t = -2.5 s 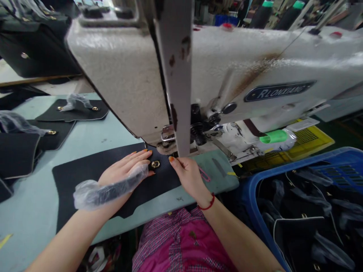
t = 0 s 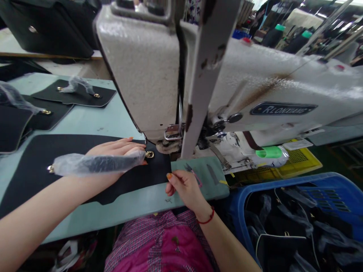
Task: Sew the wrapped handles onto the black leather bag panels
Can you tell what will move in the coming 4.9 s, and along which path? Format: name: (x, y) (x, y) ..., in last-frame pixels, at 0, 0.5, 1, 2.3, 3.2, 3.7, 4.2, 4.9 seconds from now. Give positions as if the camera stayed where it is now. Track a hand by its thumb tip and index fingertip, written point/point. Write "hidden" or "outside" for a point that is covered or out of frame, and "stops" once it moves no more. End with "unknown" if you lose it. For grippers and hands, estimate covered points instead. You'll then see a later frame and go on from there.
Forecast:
black leather panel with plastic-wrapped handle: (99, 168) (108, 165) (130, 155) (123, 157) (131, 182) (129, 187) (141, 198) (158, 189)
right hand: (168, 174)/(168, 190) (167, 161)/(168, 176) (166, 153)/(165, 166) (167, 166)/(165, 174) (176, 169)/(172, 168) (156, 157)/(153, 168) (159, 159)/(164, 176) (169, 186)/(179, 195)

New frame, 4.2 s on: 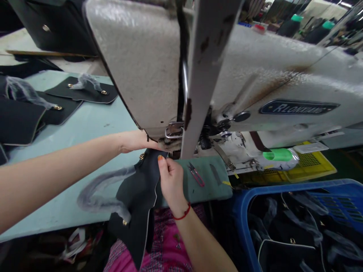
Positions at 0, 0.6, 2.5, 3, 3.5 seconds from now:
black leather panel with plastic-wrapped handle: (142, 195) (159, 187) (158, 199) (158, 189) (156, 179)
right hand: (161, 158)/(165, 174) (170, 185)/(180, 195) (170, 181)/(177, 198) (169, 166)/(174, 182) (167, 155)/(167, 170)

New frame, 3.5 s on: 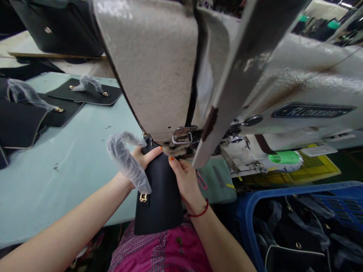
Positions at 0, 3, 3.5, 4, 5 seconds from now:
black leather panel with plastic-wrapped handle: (160, 183) (145, 157) (151, 167) (155, 171) (157, 168)
right hand: (171, 158)/(171, 173) (166, 158)/(158, 172) (165, 160)/(172, 177) (168, 162)/(178, 177) (167, 161)/(176, 176)

